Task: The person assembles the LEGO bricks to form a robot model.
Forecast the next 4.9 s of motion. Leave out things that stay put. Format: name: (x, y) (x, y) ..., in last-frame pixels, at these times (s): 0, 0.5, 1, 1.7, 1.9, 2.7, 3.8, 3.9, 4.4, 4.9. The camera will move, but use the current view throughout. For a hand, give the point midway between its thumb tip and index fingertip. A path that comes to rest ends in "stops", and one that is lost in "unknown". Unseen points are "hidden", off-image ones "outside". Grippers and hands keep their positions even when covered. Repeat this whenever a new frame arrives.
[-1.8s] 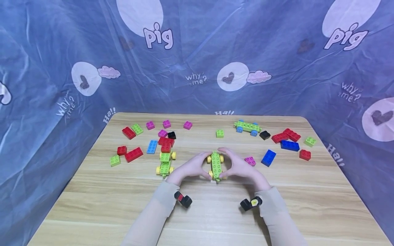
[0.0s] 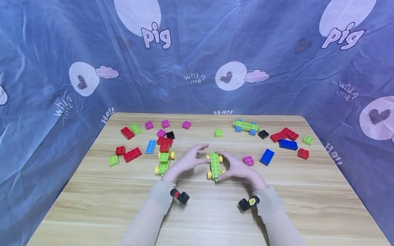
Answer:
pink square brick: (186, 125) (186, 125) (186, 125) (186, 125) (186, 125) (188, 125) (189, 123) (190, 122) (193, 120) (198, 120)
left hand: (213, 152) (209, 131) (206, 116) (197, 116) (195, 118) (192, 125) (194, 127) (195, 126) (197, 122) (202, 122)

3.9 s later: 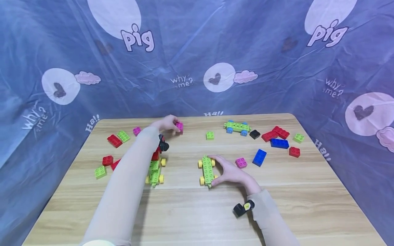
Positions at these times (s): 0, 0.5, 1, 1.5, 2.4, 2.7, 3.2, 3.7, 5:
pink square brick: (179, 126) (182, 124) (187, 124) (195, 131) (204, 151) (206, 158) (205, 161) stops
left hand: (185, 129) (186, 125) (191, 125) (201, 132) (209, 153) (212, 159) (212, 162) stops

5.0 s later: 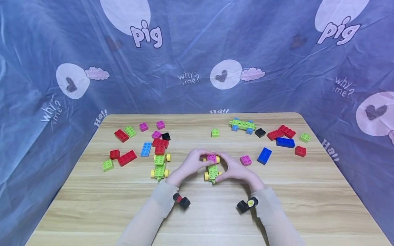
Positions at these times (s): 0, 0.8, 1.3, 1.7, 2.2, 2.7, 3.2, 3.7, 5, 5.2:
left hand: (218, 159) (219, 159) (220, 159) (219, 160) (218, 160) (218, 160) (216, 156) (201, 148) (131, 121) (131, 122)

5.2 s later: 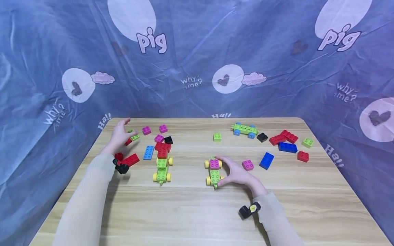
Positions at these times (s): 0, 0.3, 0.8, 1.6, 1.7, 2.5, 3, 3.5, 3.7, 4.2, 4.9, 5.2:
lime green rectangular plate: (134, 135) (134, 135) (134, 134) (135, 133) (136, 133) (137, 130) (137, 129) (141, 126) (146, 125) (169, 126) (202, 145) (209, 152)
left hand: (135, 125) (134, 128) (136, 132) (137, 133) (138, 132) (139, 130) (138, 129) (143, 125) (149, 124) (172, 125) (207, 145) (215, 153)

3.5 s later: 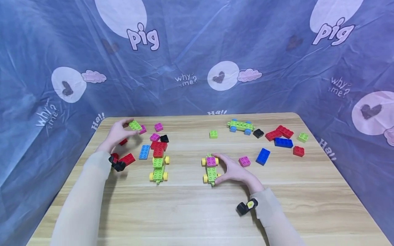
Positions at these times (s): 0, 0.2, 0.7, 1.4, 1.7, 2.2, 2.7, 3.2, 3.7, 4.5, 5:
lime green rectangular plate: (135, 126) (140, 124) (163, 125) (198, 144) (205, 151) (211, 158) stops
left hand: (138, 125) (143, 123) (167, 124) (204, 143) (211, 151) (217, 158) stops

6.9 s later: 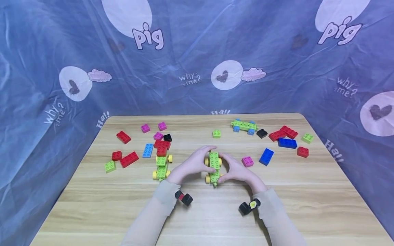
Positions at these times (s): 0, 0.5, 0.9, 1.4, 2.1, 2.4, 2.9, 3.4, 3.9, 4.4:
right hand: (221, 168) (222, 167) (228, 160) (257, 148) (297, 146) (306, 146) (308, 149) stops

